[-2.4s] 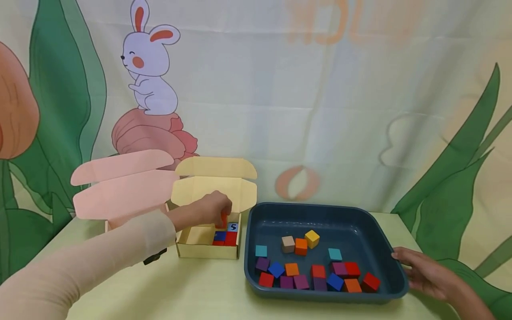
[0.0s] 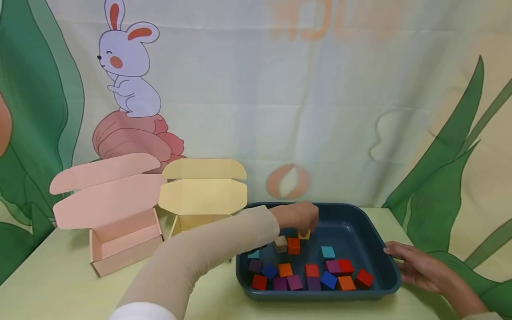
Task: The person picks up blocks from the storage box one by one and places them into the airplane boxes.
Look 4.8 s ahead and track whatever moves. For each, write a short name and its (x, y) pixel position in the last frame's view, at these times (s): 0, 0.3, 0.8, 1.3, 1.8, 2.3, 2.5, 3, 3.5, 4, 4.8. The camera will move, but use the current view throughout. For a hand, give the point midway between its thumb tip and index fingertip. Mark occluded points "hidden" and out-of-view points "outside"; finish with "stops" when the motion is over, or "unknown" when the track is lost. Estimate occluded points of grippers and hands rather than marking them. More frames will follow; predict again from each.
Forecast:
yellow block: (304, 234) (309, 215) (266, 198) (201, 207) (195, 217) (200, 234) (200, 237) (197, 243) stops
teal block: (328, 253) (328, 253) (328, 253) (328, 253) (328, 253) (328, 253) (328, 253) (328, 253) (328, 253) (331, 253) (326, 234)
left hand: (298, 224) (301, 210) (262, 195) (205, 203) (198, 212) (201, 228) (202, 230) unknown

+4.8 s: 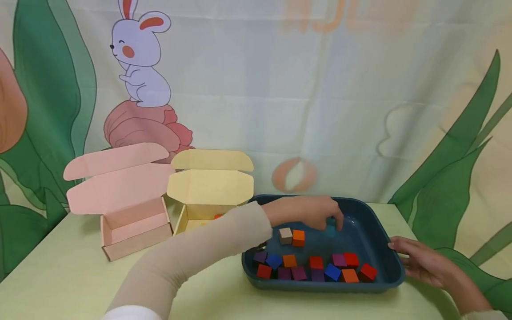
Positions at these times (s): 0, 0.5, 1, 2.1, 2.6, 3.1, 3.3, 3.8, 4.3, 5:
teal block: (330, 228) (227, 191) (198, 209) (206, 227) stops
red block: (351, 260) (351, 260) (351, 260) (351, 260) (351, 260) (351, 260) (351, 260) (350, 260) (349, 250) (256, 204)
left hand: (316, 219) (227, 191) (202, 203) (207, 222) (217, 211) (316, 230) (340, 248) (336, 254) (334, 239) (253, 199)

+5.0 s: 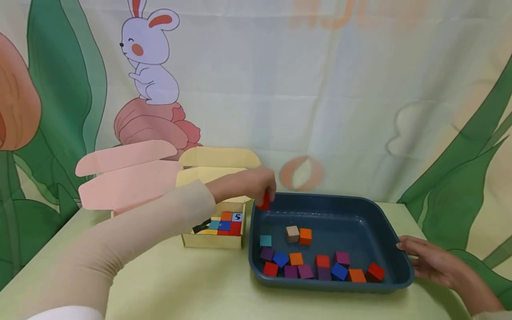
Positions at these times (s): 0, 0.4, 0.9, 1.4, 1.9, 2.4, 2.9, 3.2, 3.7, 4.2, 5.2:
red block: (263, 202) (220, 202) (214, 212) (218, 216) stops
red block: (375, 273) (375, 273) (375, 273) (375, 273) (375, 273) (375, 273) (375, 273) (375, 273) (382, 274) (357, 238) (218, 203)
left hand: (259, 197) (221, 197) (214, 205) (217, 209) (217, 213) (218, 214) (295, 212) (360, 257) (363, 262) (343, 229) (221, 198)

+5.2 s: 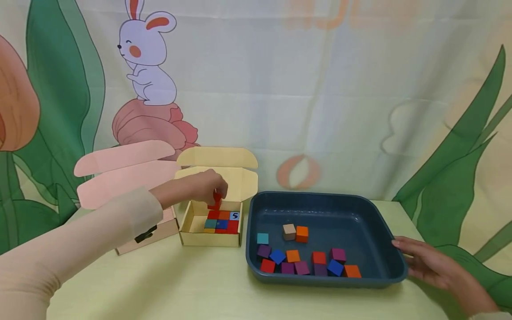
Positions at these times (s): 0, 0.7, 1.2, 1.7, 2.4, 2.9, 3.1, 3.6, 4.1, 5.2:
red block: (215, 202) (200, 225) stops
orange block: (302, 234) (302, 234) (302, 234) (302, 234) (302, 234) (300, 237) (299, 237) (307, 220) (246, 188) (201, 211)
left hand: (218, 197) (204, 215) (205, 218) (212, 209) (303, 228) (290, 231) (290, 231) (298, 212) (245, 187) (202, 206)

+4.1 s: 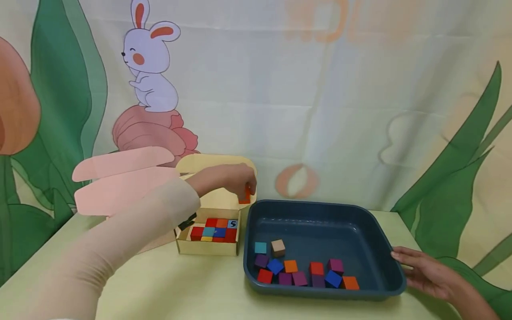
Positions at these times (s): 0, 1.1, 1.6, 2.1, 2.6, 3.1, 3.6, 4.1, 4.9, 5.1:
orange block: (245, 196) (199, 218) (199, 229) stops
purple block: (336, 266) (336, 266) (336, 266) (336, 266) (336, 266) (336, 266) (339, 266) (340, 242) (199, 208) (198, 213)
left hand: (244, 194) (200, 213) (201, 222) (202, 224) unknown

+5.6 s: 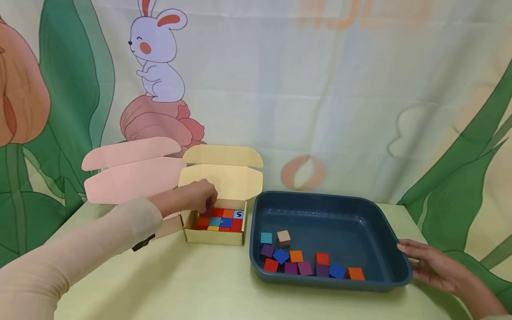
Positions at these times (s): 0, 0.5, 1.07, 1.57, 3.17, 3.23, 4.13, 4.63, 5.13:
orange block: (356, 274) (356, 274) (356, 274) (356, 274) (369, 256) (368, 250) (234, 227) (170, 216) (170, 226)
pink cardboard box: (138, 187) (138, 187) (138, 187) (138, 187) (138, 187) (138, 187) (138, 187) (138, 187) (147, 193)
left hand: (209, 203) (210, 206) (210, 208) (223, 207) (349, 250) (349, 244) unknown

